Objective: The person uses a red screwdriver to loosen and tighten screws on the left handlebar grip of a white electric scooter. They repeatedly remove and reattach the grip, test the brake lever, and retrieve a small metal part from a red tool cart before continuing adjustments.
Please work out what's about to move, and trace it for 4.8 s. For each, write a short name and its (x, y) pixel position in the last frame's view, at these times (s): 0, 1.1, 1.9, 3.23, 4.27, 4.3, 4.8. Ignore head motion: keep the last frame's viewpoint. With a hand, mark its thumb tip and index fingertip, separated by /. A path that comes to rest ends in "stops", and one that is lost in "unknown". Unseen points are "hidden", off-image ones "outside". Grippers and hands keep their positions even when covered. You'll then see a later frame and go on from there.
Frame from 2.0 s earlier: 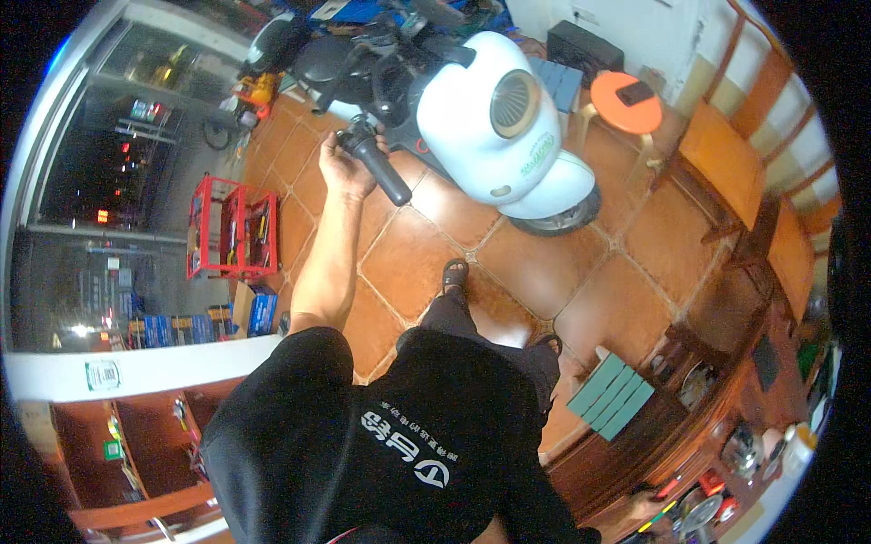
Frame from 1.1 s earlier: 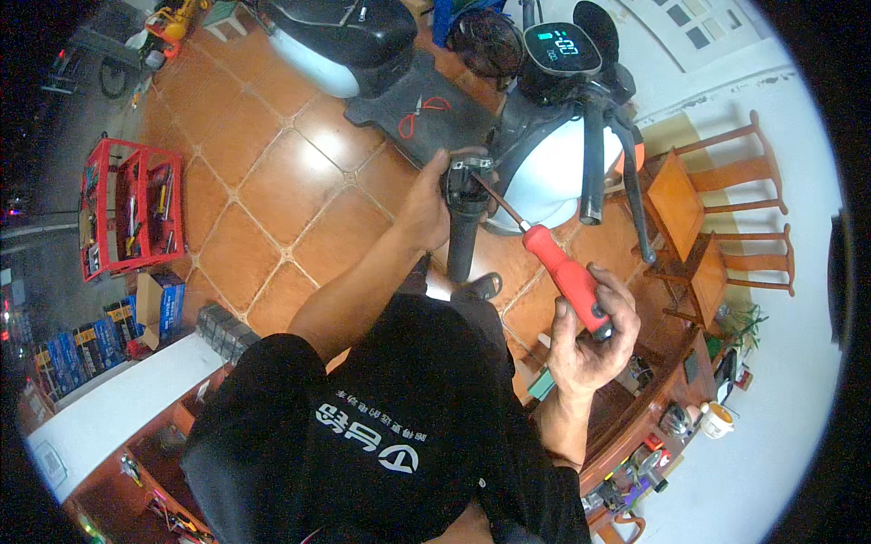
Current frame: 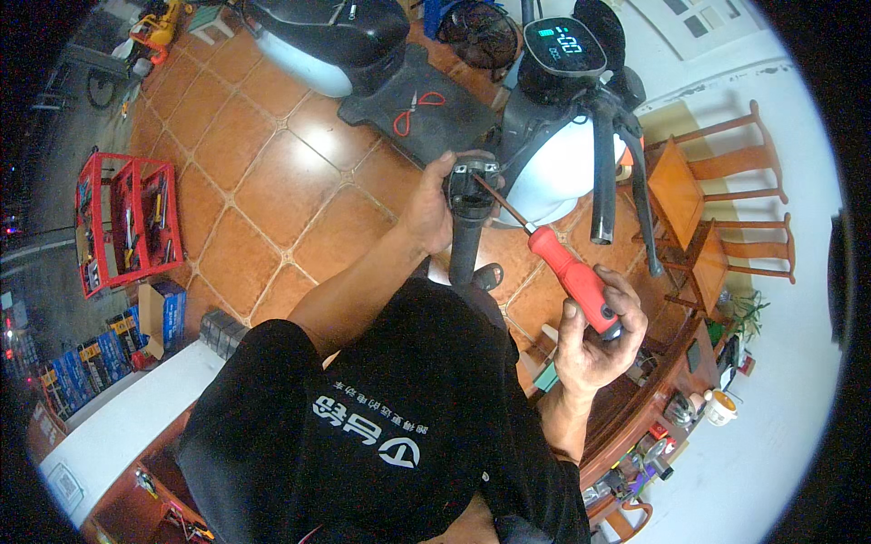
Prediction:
red-handled screwdriver: (563, 268) (559, 275) (559, 271) (571, 240) (594, 253) (592, 250) (587, 249)
right hand: (568, 301)/(608, 291) (558, 306)/(596, 308) (556, 303)/(593, 303) (586, 282)/(632, 246) (611, 291)/(654, 266) (612, 289)/(654, 269) (601, 290)/(645, 266)

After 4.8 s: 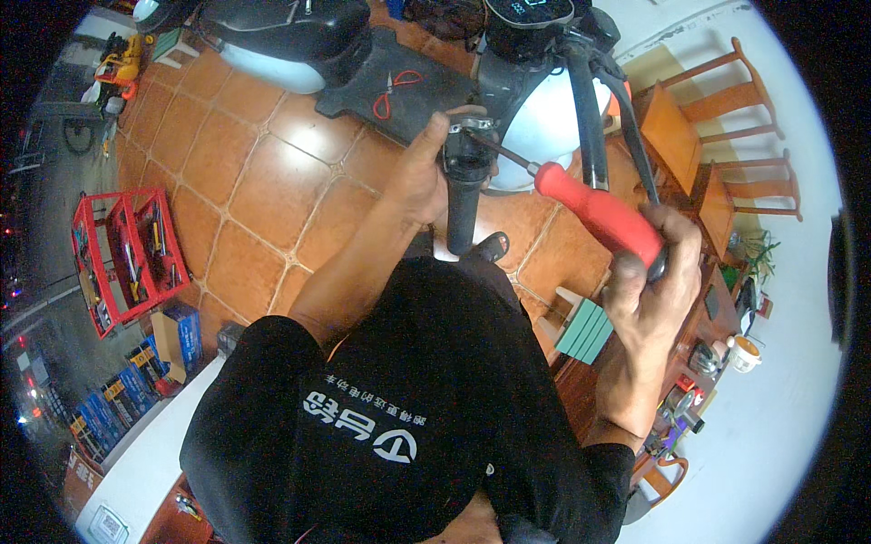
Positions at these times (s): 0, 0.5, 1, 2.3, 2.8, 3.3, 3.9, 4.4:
red-handled screwdriver: (585, 204) (590, 196) (588, 207) (579, 223) (582, 229) (585, 227) (606, 258) (615, 274)
left hand: (431, 112)/(479, 112) (429, 112)/(475, 109) (433, 113)/(477, 108) (421, 113)/(467, 108) (415, 105)/(466, 108) (416, 112)/(463, 109) (425, 108)/(485, 116) (471, 155)/(490, 135)
right hand: (606, 246)/(651, 215) (606, 247)/(651, 219) (598, 258)/(644, 234) (555, 276)/(612, 238) (553, 281)/(608, 247) (564, 264)/(617, 234) (611, 296)/(647, 275) (620, 316)/(660, 299)

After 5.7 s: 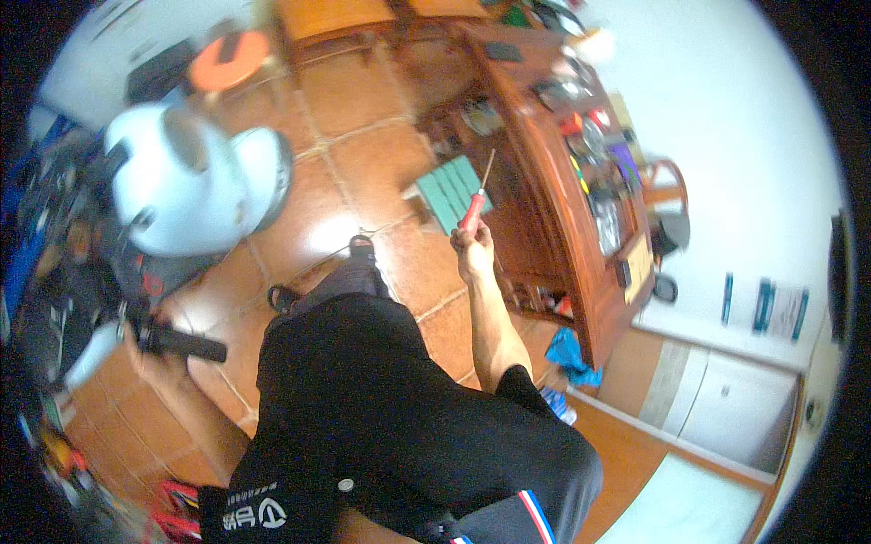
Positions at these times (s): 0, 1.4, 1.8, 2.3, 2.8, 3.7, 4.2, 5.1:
black throttle grip with switch housing: (170, 340) (193, 285) (188, 292) (168, 297) (158, 283) (156, 291) (156, 301) (158, 305)
red-handled screwdriver: (474, 211) (558, 182) stops
left hand: (123, 323)/(128, 298) (132, 314)/(146, 267) (133, 321)/(140, 282) (121, 314)/(127, 287) (109, 293)/(116, 285) (107, 308)/(112, 282) (113, 311)/(114, 278) (104, 326)/(106, 285)
right hand: (459, 228)/(468, 217) (431, 184)/(430, 173) (232, 295)/(205, 265) (198, 298)/(184, 276) (184, 279)/(181, 260) (195, 296)/(173, 265) (195, 309)/(173, 278) (200, 305)/(194, 282)

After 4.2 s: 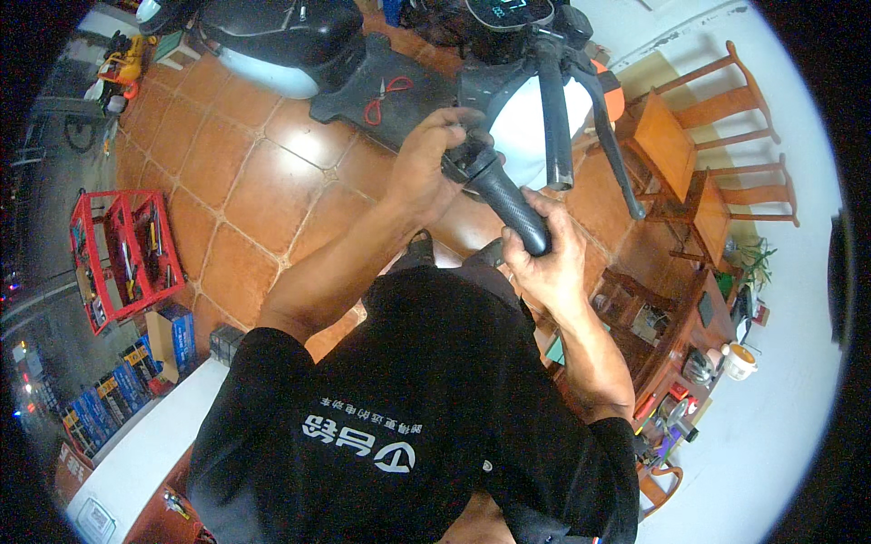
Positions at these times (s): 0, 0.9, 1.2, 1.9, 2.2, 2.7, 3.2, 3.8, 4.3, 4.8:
black throttle grip with switch housing: (493, 185) (489, 188) (487, 182) (479, 179) (475, 176) (485, 174) (489, 179) (519, 176) (545, 143) (538, 182)
left hand: (455, 130)/(477, 115) (456, 132)/(485, 114) (451, 137)/(484, 116) (432, 127)/(470, 110) (425, 123)/(458, 104) (442, 115)/(471, 99) (454, 124)/(463, 114) (500, 111)/(503, 102) (517, 84)/(495, 84) (517, 76)/(492, 77)
right hand: (509, 235)/(525, 198) (503, 232)/(502, 206) (493, 231)/(505, 195) (492, 232)/(500, 197) (488, 223)/(497, 188) (503, 220)/(498, 192) (495, 217)/(512, 182) (528, 206)/(525, 185) (540, 170)/(563, 149) (535, 171)/(539, 172)

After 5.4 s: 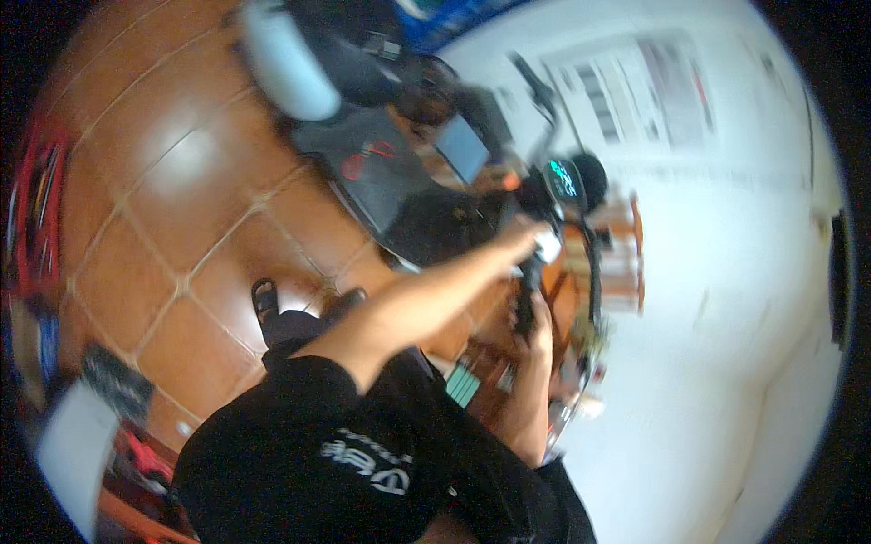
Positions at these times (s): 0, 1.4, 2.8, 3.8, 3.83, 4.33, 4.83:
black throttle grip with switch housing: (528, 279) (523, 248) (573, 283) (544, 272) (541, 271) (532, 270) (533, 260)
left hand: (548, 229)/(547, 244) (533, 195)/(534, 213) (575, 271)/(584, 241) (566, 274)/(561, 233) (565, 272)/(558, 232) (552, 263)/(545, 226) (552, 226)/(542, 222)
right hand: (536, 293)/(524, 287) (521, 265)/(515, 262) (570, 289)/(561, 276) (535, 286)/(525, 273) (533, 285)/(524, 272) (525, 282)/(519, 274) (520, 307)/(506, 294)

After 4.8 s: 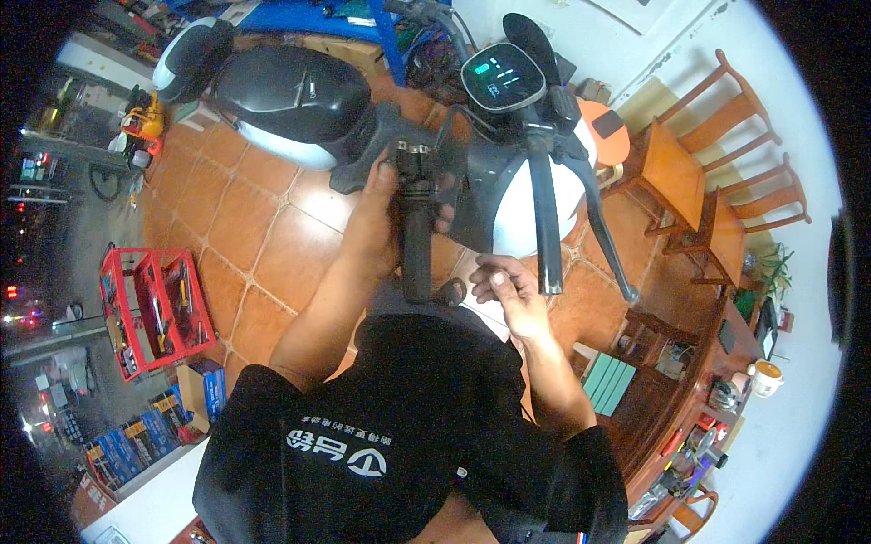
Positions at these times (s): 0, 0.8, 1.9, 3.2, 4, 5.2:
black throttle grip with switch housing: (415, 215) (450, 285) (492, 284) (489, 271) stops
left hand: (382, 164)/(421, 157) (450, 242)/(441, 207) (447, 265)/(459, 231) (419, 229)/(442, 216) (410, 242)/(433, 211) (418, 237)/(441, 213)
right hand: (494, 276)/(481, 263) (534, 325)/(524, 321) (553, 323)/(534, 305) (525, 297)/(503, 293) (505, 306)/(493, 295) (510, 298)/(499, 294)

